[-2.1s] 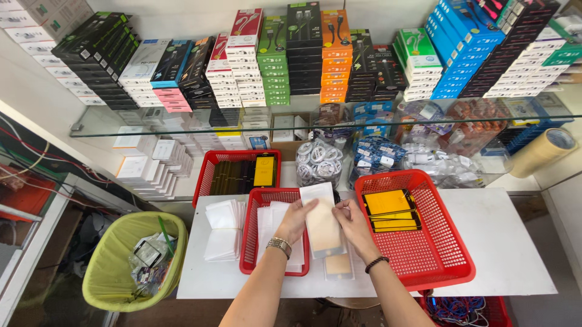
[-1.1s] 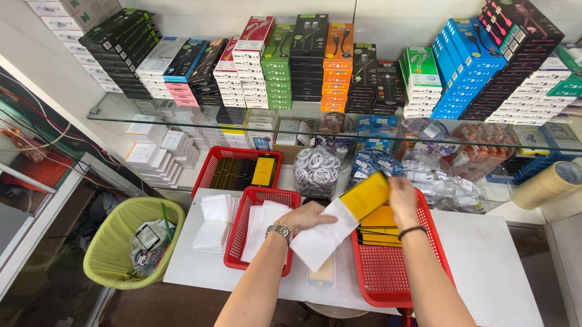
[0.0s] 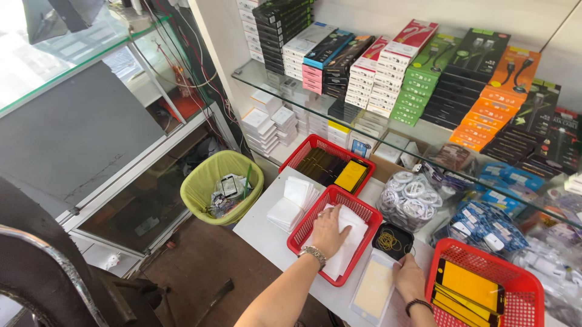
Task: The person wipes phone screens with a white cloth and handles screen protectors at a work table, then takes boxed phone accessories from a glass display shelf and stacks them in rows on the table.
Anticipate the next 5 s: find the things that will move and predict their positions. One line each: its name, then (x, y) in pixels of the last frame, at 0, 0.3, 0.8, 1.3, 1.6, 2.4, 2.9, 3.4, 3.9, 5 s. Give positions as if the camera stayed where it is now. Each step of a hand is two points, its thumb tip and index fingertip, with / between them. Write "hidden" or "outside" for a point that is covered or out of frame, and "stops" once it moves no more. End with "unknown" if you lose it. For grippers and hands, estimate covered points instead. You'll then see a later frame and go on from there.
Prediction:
white paper sleeve: (346, 238) (332, 238) (332, 238) (332, 238) (332, 238) hidden hidden hidden hidden hidden
yellow screen protector: (374, 290) (395, 255) (422, 225) (467, 259) (499, 283) (460, 287) (470, 289) hidden hidden hidden
white paper sleeve: (374, 289) (395, 252) (422, 229) (434, 273) (428, 281) (329, 240) (336, 241) (336, 241) (336, 241) hidden
stack of yellow screen protectors: (467, 298) (467, 298) (467, 298) (467, 298) (467, 298) (458, 296) (471, 296) (478, 287) (475, 292) (459, 253)
left hand: (351, 229)/(337, 203) (404, 227)/(404, 225) (425, 211)/(426, 212) (455, 264)/(441, 261) (450, 269)/(435, 268) (351, 234)/(346, 202) (437, 279)/(456, 255) (441, 284)/(456, 254) (501, 281)/(484, 265) (465, 229)/(435, 232)
right hand: (394, 259)/(401, 258) (416, 223)/(421, 222) (419, 241)/(413, 235) (510, 247)/(506, 245) (544, 298)/(551, 293) (494, 322)/(483, 311) (493, 321)/(481, 310) (481, 285)/(480, 284) (474, 302)/(484, 292) (466, 280)/(495, 250)

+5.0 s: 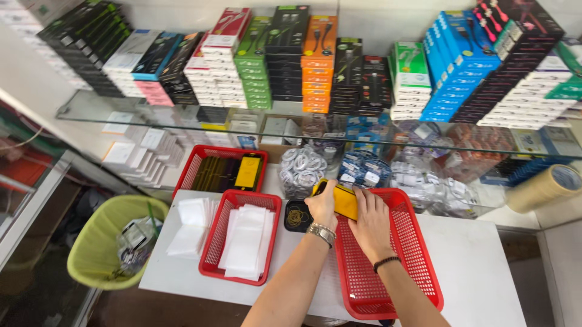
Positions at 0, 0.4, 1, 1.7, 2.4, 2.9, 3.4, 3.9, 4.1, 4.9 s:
stack of yellow screen protectors: (339, 200) (285, 193) (246, 192) (260, 202) (282, 232) (281, 223) (275, 216) (279, 214) (277, 209) (217, 169)
thin yellow rubber band: hidden hidden hidden (289, 199) (316, 209) (275, 216) (277, 223) hidden hidden hidden
left hand: (336, 178)/(320, 190) (279, 184)/(283, 177) (253, 183)/(259, 188) (262, 194)/(280, 197) (288, 233)/(299, 229) (290, 211)/(292, 215) (284, 214)/(285, 207) (281, 209)/(290, 198) (274, 203)/(285, 196) (206, 168)/(205, 163)
right hand: (349, 219)/(357, 186) (282, 214)/(292, 192) (297, 210)/(297, 207) (289, 194)/(294, 195) (315, 184)/(316, 191) (274, 205)/(275, 206) (292, 215)/(288, 222) (294, 217)/(284, 213) (287, 218)/(280, 212) (235, 166)/(240, 163)

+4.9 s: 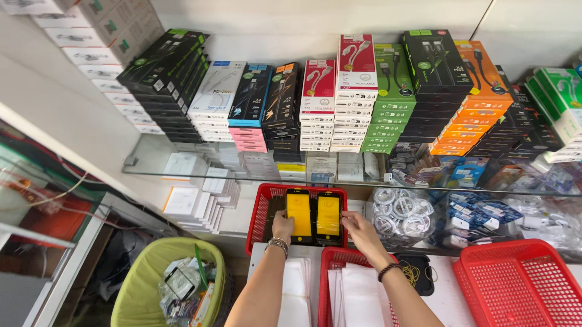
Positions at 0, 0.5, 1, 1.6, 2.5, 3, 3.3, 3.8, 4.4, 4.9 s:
stack of yellow screen protectors: (298, 215) (306, 216) (309, 222) stops
stack of white paper sleeves: (359, 298) (359, 298) (371, 319) (368, 302) (412, 273) (419, 293) (404, 295) (380, 308) (381, 314) (376, 303)
left hand: (292, 217)/(287, 210) (314, 205)/(300, 194) (360, 297)/(333, 272) (369, 302)/(349, 305) (352, 273)/(350, 268) (369, 310)/(358, 304) (374, 292)/(370, 278) outside/(350, 282) outside/(368, 284) (377, 296)/(360, 273)
right hand: (344, 220)/(344, 215) (361, 222)/(357, 223) (375, 271)/(377, 281) outside/(378, 304) (425, 278)/(420, 248) (436, 293)/(423, 273) (421, 296)/(405, 273) outside/(400, 275) outside/(394, 294) (430, 291)/(417, 260)

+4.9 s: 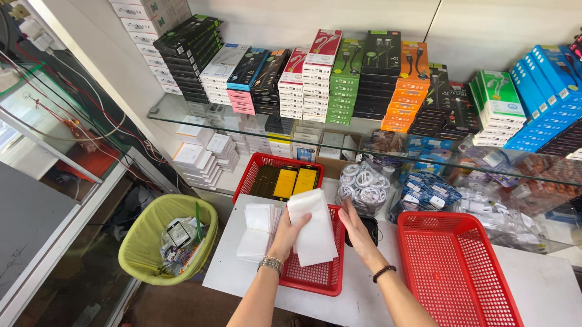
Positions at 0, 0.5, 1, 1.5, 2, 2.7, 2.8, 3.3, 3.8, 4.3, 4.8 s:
stack of white paper sleeves: (312, 227) (319, 230) (324, 218) (326, 222) (343, 219) (332, 241) (336, 244) (323, 223) (316, 228) (304, 245) (297, 247)
banded bundle of white sleeves: (257, 232) (257, 232) (257, 232) (257, 232) (257, 232) (257, 232) (257, 232) (257, 232) (257, 232) (259, 232) (276, 215)
thin yellow rubber band: hidden hidden hidden hidden hidden (369, 233) (354, 241) (323, 215) (316, 224) hidden hidden
left hand: (309, 217)/(304, 205) (316, 207)/(311, 204) (318, 212)/(319, 209) (321, 215)/(323, 218) (336, 211)/(343, 214) (334, 234)/(333, 225) (340, 240)/(339, 222) (324, 215)/(295, 200) (301, 224)/(307, 224) (265, 225)/(245, 228) (274, 213)/(269, 207)
right hand: (342, 209)/(346, 198) (320, 227)/(326, 215) (366, 227)/(366, 224) (360, 222)/(364, 222) (352, 213)/(351, 205) (385, 185)/(363, 193) (363, 188)/(353, 189) (352, 220)/(355, 224) (322, 217)/(322, 220) (303, 248)/(311, 230) (307, 220)/(315, 209)

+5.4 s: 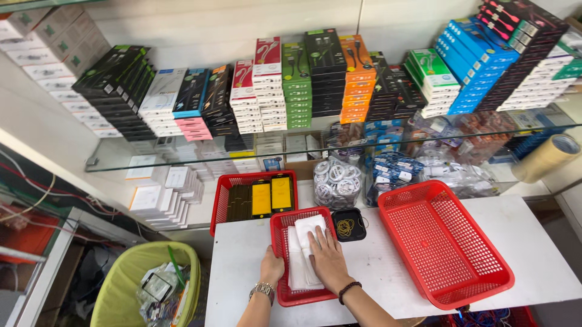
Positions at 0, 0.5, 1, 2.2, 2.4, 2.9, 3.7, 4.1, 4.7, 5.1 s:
stack of white paper sleeves: (297, 261) (369, 216) (445, 242) (428, 237) stops
banded bundle of white sleeves: (314, 245) (398, 214) (459, 227) (445, 228) stops
small red plastic basket: (308, 255) (378, 217) (445, 236) (435, 243) stops
large red plastic basket: (443, 243) (443, 243) (443, 243) (443, 243) (443, 243) (443, 243) (443, 243) (443, 243) (443, 243) (445, 254)
black tray of rubber bands: (348, 224) (348, 224) (348, 224) (349, 227) (349, 228) (347, 229) (358, 227) (437, 243) (436, 269) (433, 269)
left hand: (280, 252)/(276, 242) (346, 199)/(338, 185) (409, 234)/(398, 238) (331, 230)/(329, 225) (334, 232)/(329, 218) (336, 227)/(331, 216) (355, 207)/(349, 204) (410, 220)/(410, 216) (418, 250)/(414, 249) (398, 242)/(375, 221)
right hand: (310, 256)/(309, 229) (415, 207)/(421, 203) (464, 210)/(468, 202) (367, 221)/(366, 213) (371, 224)/(368, 216) (360, 219)/(365, 221) (375, 212)/(380, 210) (452, 223)/(454, 221) (448, 245)/(450, 240) (478, 249)/(484, 234)

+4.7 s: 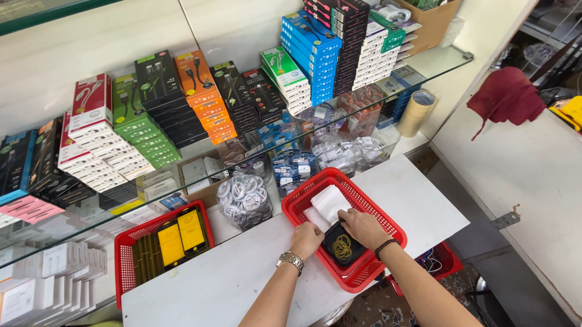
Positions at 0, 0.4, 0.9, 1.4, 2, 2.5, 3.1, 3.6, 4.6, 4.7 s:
stack of white paper sleeves: (316, 217) (316, 217) (316, 217) (316, 217) (316, 217) (325, 213) (387, 134) (370, 96) stops
banded bundle of white sleeves: (334, 206) (334, 206) (334, 206) (334, 206) (334, 206) (352, 210) (402, 138) (386, 88) stops
small red plastic basket: (336, 223) (336, 223) (336, 223) (336, 223) (336, 223) (345, 224) (391, 143) (379, 94) stops
large red plastic basket: (343, 230) (341, 232) (340, 232) (344, 232) (344, 232) (350, 231) (388, 148) (380, 97) stops
black tray of rubber bands: (344, 245) (342, 246) (342, 246) (342, 244) (339, 246) (341, 242) (370, 150) hidden hidden hidden
left hand: (323, 235)/(321, 235) (306, 234)/(281, 222) (323, 254)/(317, 243) (330, 232)/(328, 224) (313, 236)/(307, 247) (312, 221)/(305, 214) (339, 156)/(331, 151) (352, 142)/(344, 130) (318, 153)/(317, 151) (305, 159)/(305, 155)
right hand: (341, 223)/(342, 217) (367, 215)/(369, 199) (374, 228)/(381, 213) (349, 225)/(345, 218) (336, 233)/(333, 221) (375, 209)/(378, 207) (420, 153)/(428, 155) (380, 111)/(380, 112) (328, 145)/(324, 147) (312, 152)/(308, 153)

